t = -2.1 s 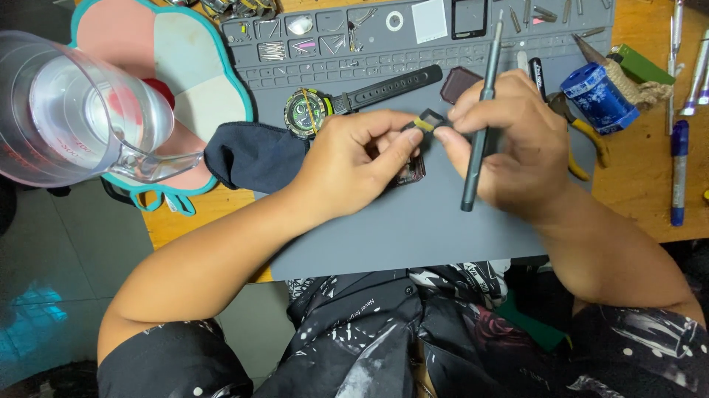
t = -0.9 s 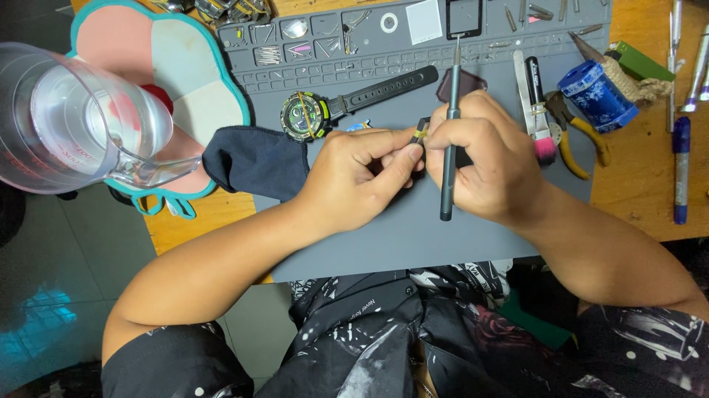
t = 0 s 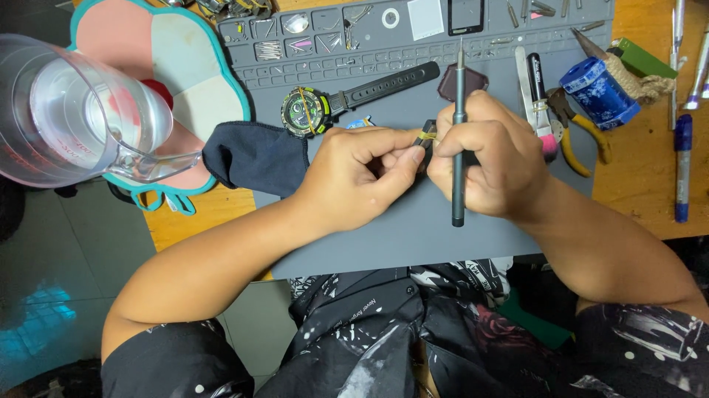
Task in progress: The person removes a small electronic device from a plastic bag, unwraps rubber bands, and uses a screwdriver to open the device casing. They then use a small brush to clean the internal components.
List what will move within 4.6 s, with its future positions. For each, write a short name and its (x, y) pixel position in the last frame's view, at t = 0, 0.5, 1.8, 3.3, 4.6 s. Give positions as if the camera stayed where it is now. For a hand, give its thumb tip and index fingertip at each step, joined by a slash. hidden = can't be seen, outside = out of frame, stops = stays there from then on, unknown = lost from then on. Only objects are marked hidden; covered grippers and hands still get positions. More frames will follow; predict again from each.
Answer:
dark gray precision screwdriver: (459, 138) (473, 128) (547, 74) (486, 118) (486, 125)
small silver rectangular component: (428, 135) (430, 138) (394, 127) (425, 121) (421, 145)
small black plastic frame: hidden hidden hidden (415, 115) (414, 136)
left hand: (419, 154)/(409, 167) (414, 150)/(415, 150) (371, 120)/(369, 143) (407, 139)/(416, 119) (410, 150)/(420, 142)
right hand: (437, 132)/(449, 139) (450, 138)/(465, 119) (525, 75)/(534, 53) (437, 126)/(464, 108) (443, 149)/(461, 116)

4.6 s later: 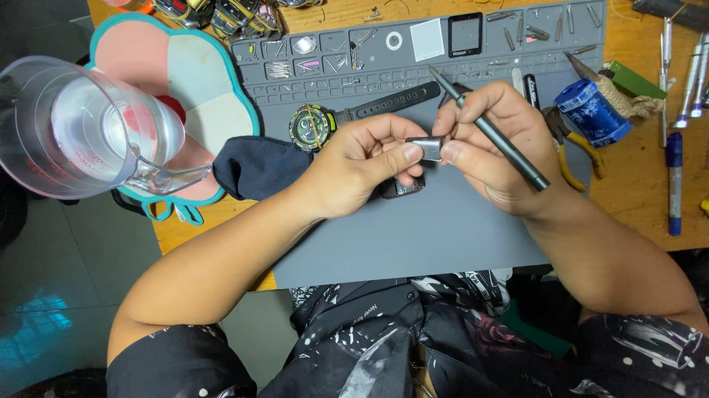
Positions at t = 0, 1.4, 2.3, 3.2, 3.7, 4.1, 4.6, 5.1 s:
dark gray precision screwdriver: (489, 129) (476, 149) (465, 159) (489, 135) (493, 127) (480, 143) (471, 165) (515, 72)
small silver rectangular component: (425, 148) (429, 139) (423, 135) (440, 133) (446, 123) (436, 140) (431, 151) (485, 62)
left hand: (415, 153)/(424, 146) (417, 155)/(433, 132) (414, 148)/(429, 125) (403, 136)/(414, 104) (411, 155)/(429, 122) (413, 148)/(422, 140) (413, 153)/(417, 148) (407, 141)/(420, 110)
right hand: (447, 152)/(464, 120) (434, 146)/(454, 139) (430, 148)/(444, 145) (447, 142)/(467, 124) (450, 130)/(477, 118) (439, 145)/(463, 143) (431, 155)/(450, 169) (495, 64)/(505, 54)

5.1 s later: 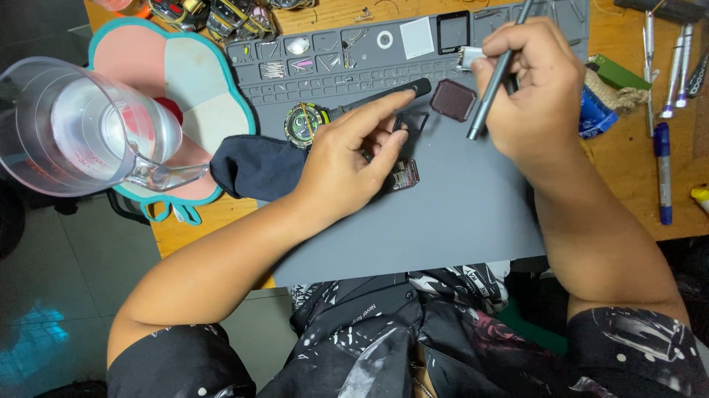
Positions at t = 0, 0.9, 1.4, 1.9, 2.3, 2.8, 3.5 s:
dark gray precision screwdriver: (501, 66) (496, 42) (487, 39) (464, 107) (470, 91) (469, 59) (494, 158)
small silver rectangular component: (472, 57) (462, 28) (450, 25) stops
small black plastic frame: (412, 122) (403, 95) (411, 36) stops
maroon smartwatch cover: (453, 99) (453, 99) (453, 99) (445, 101) (453, 98) (455, 52) (449, 47)
open smartwatch case with circuit board: (400, 175) (400, 175) (400, 175) (400, 175) (400, 175) (418, 178) (408, 172)
left hand: (400, 135)/(411, 105) (397, 118)/(397, 83) (414, 51)/(410, 20) (397, 184)/(392, 132) (391, 200)/(373, 158) (416, 197)/(403, 161) (400, 174)/(398, 168)
right hand: (482, 60)/(490, 49) (475, 38)/(486, 28) (468, 29)/(475, 26) (438, 133)/(449, 105) (449, 125)/(455, 96) (457, 82)/(458, 56) (471, 170)/(441, 168)

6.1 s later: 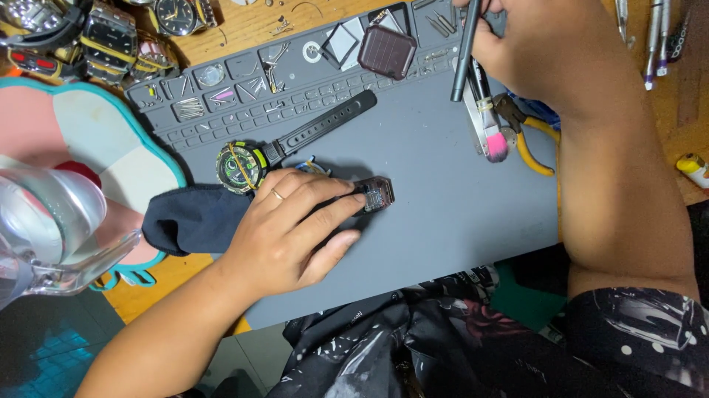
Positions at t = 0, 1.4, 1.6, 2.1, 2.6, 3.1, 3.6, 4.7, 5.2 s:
dark gray precision screwdriver: (471, 28) (439, 168) (435, 154) (439, 151) (458, 157) (451, 156) (456, 157) (428, 173) (428, 179)
open smartwatch case with circuit board: (371, 196) (352, 220) (352, 220) (372, 202) (375, 172) (376, 169) (375, 168) (362, 181) (362, 181)
left hand: (355, 232)/(359, 202) (317, 202)/(331, 193) (324, 204)/(335, 195) (364, 222)/(368, 187) (365, 192)/(357, 152) (373, 204)/(365, 178) (372, 208)/(366, 178) (315, 163)/(312, 143) unknown
right hand: (491, 13)/(509, 28) (399, 180)/(392, 159) (396, 170)/(387, 152) (407, 157)/(420, 147) (417, 170)/(427, 146) (411, 168)/(421, 145) (412, 164)/(425, 142) (393, 183)/(407, 160) (390, 177)/(412, 166)

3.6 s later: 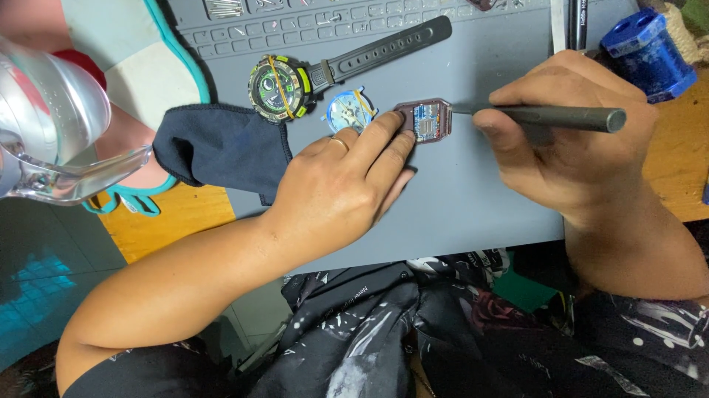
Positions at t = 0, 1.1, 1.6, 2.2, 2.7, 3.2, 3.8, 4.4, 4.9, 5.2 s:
dark gray precision screwdriver: (537, 115) (501, 130) (498, 138) (510, 134) (531, 124) (537, 116) (541, 143) (541, 103) (561, 105) (556, 97)
left hand: (409, 168)/(408, 131) (364, 96)/(365, 67) unknown
right hand: (477, 119)/(500, 92) (456, 136)/(474, 111) (450, 129)/(481, 119) (455, 138)/(491, 114) (499, 138)/(521, 92) (518, 139)/(557, 67) (479, 167)/(510, 97) (511, 130)/(553, 66) (526, 133)/(537, 55) (525, 125)/(577, 36)

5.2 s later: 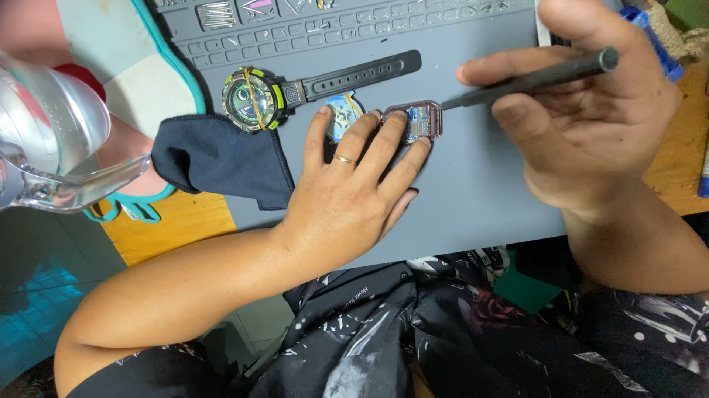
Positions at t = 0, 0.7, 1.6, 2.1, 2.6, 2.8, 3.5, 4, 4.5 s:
dark gray precision screwdriver: (527, 82) (530, 91) (532, 73) (531, 78) (535, 77) (535, 76) (561, 93) (559, 77) (559, 74)
left hand: (412, 191)/(422, 139) (413, 191)/(423, 138) (413, 189)/(424, 140) (413, 190)/(423, 139) (413, 190)/(423, 138) (413, 189)/(423, 138) (419, 187)/(429, 143) (420, 179)/(417, 139) (419, 180)/(416, 139)
right hand: (500, 111)/(544, 20) (485, 101)/(515, 58) (492, 98)/(532, 28) (495, 102)/(518, 44) (499, 96)/(525, 41) (498, 95)/(523, 45) (506, 111)/(497, 89) (494, 100)/(549, 36) (502, 95)/(564, 12)

